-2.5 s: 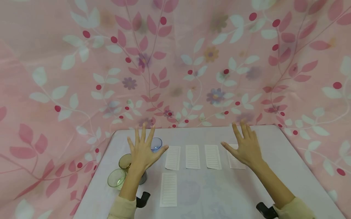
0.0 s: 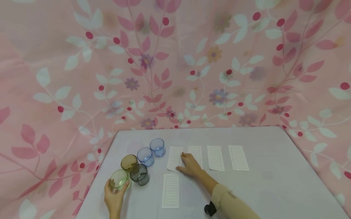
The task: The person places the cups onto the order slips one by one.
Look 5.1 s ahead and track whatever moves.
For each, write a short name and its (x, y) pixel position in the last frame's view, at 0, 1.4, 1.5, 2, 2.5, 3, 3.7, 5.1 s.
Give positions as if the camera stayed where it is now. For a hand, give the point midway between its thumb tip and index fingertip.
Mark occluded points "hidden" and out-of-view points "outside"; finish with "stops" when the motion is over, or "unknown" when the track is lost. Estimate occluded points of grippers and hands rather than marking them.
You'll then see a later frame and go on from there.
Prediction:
light green glass cup: (120, 180) (110, 169) (112, 168) (119, 160) (128, 155) (136, 149) (153, 148) (172, 144)
left hand: (115, 182) (107, 171) (108, 170) (116, 162) (124, 155) (132, 151) (149, 149) (170, 144)

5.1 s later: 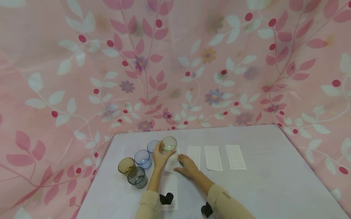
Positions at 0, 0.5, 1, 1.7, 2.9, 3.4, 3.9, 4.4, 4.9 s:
left hand: (167, 146) (169, 146) (169, 148) (169, 149) (166, 153) (153, 160) (127, 169) (108, 181) (116, 183)

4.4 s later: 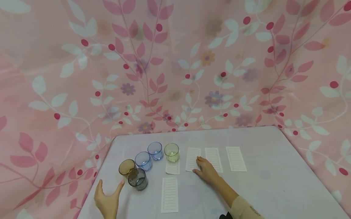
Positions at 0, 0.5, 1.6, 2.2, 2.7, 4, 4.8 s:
dark gray glass cup: (138, 179) (138, 179) (138, 179) (137, 178) (137, 173) (160, 158) (171, 149)
left hand: (109, 183) (117, 184) (134, 182) (134, 180) (134, 175) (156, 160) (168, 150)

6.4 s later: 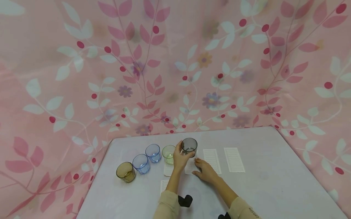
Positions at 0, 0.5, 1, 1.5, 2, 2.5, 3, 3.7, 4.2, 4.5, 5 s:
right hand: (193, 168) (193, 168) (192, 168) (193, 168) (193, 168) (194, 168) (194, 168) (193, 167) (193, 167) (193, 168) (200, 166)

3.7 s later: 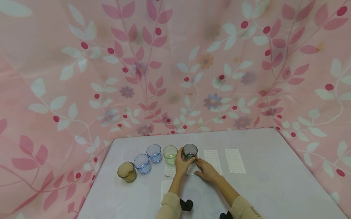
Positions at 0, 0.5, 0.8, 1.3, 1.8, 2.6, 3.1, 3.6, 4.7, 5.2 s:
blue glass cup: (155, 153) (155, 153) (155, 153) (155, 153) (155, 153) (155, 153) (155, 152) (154, 150) (153, 141) (160, 141)
left hand: (187, 153) (187, 154) (176, 155) (150, 156) (150, 154) (153, 151) (153, 151) (152, 150) (151, 140) (157, 139)
right hand: (194, 168) (194, 168) (194, 169) (201, 166) (217, 167) (218, 171) (217, 172) (217, 173) stops

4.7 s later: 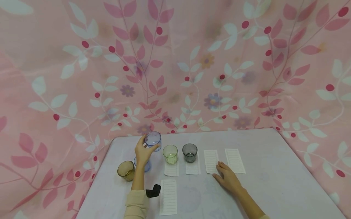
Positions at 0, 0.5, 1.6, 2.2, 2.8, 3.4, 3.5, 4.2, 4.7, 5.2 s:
blue glass cup: (153, 141) (161, 140) (180, 136) (192, 138) (202, 141) (209, 146) (210, 147) (212, 151) stops
left hand: (151, 140) (158, 139) (178, 135) (190, 137) (200, 140) (207, 145) (208, 146) (211, 151) stops

